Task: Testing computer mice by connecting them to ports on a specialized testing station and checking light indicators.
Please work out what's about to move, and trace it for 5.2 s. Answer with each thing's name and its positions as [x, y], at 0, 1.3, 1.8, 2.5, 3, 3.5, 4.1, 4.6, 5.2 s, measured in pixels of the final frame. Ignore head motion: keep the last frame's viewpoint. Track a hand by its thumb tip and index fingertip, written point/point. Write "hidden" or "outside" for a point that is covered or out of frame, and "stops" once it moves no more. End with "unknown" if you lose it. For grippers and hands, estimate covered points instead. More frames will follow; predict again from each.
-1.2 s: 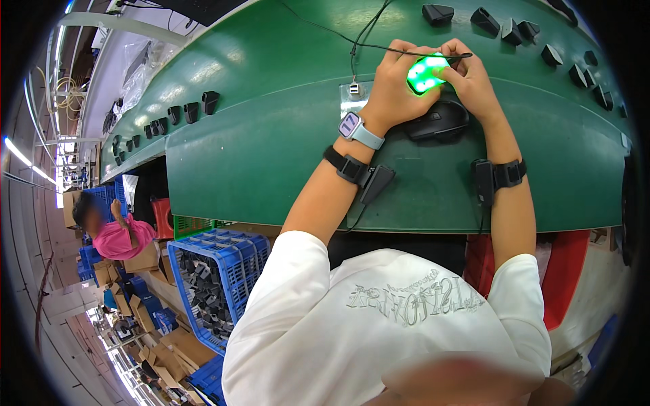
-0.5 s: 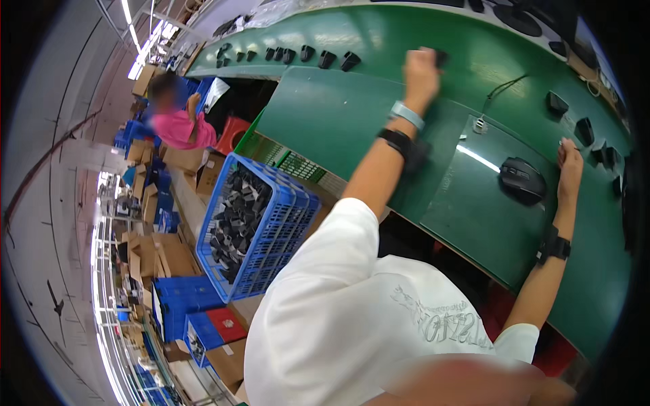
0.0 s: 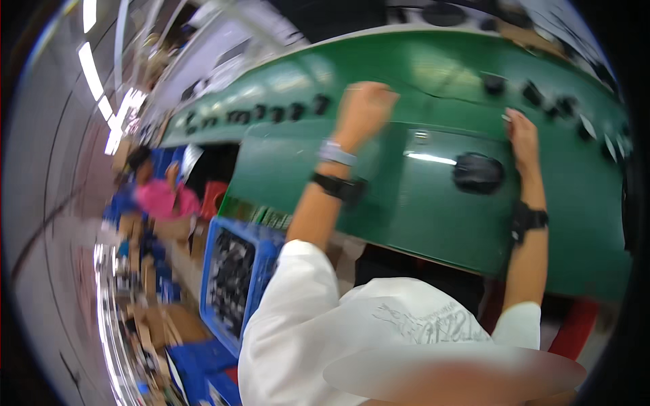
black light-up mouse dock: [494, 84] [494, 84] [494, 84] [494, 84] [494, 84] [479, 57] [464, 112] [464, 116] [468, 119]
thin black USB cable: [505, 117] hidden [488, 111] [487, 118] [487, 125] [480, 121] [486, 115] [487, 120] [488, 122]
left hand: [391, 100]/[389, 99] [377, 357]/[399, 353] outside outside [493, 68]/[489, 59] [476, 49]/[476, 48] [471, 123]/[468, 98] [475, 132]/[470, 106] [478, 133]/[471, 104]

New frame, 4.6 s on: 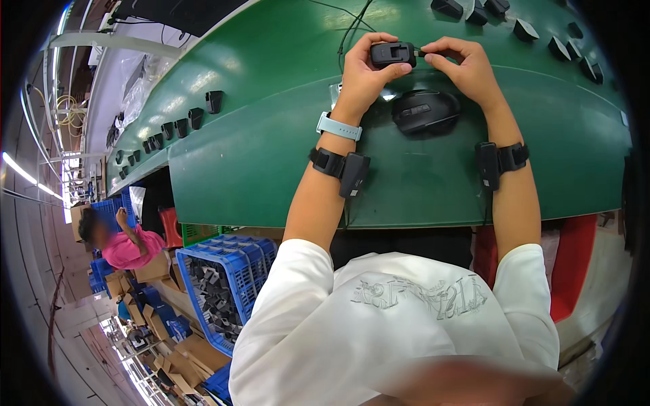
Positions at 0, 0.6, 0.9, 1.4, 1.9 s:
black light-up mouse dock: [392, 55] [397, 57] [391, 46] [380, 38] [377, 42]
thin black USB cable: [421, 52] [424, 54] [414, 23] hidden hidden
black wireless mouse: [426, 112] [426, 112] [426, 112] [423, 102] [453, 35]
left hand: [411, 70]/[395, 41] [415, 70]/[397, 38] [376, 41]/[385, 43] [381, 43]/[393, 36] [381, 41]/[370, 20]
right hand: [430, 58]/[425, 50] [430, 60]/[423, 53] [432, 38]/[435, 14] [441, 121]/[408, 74] [476, 30]/[444, 20]

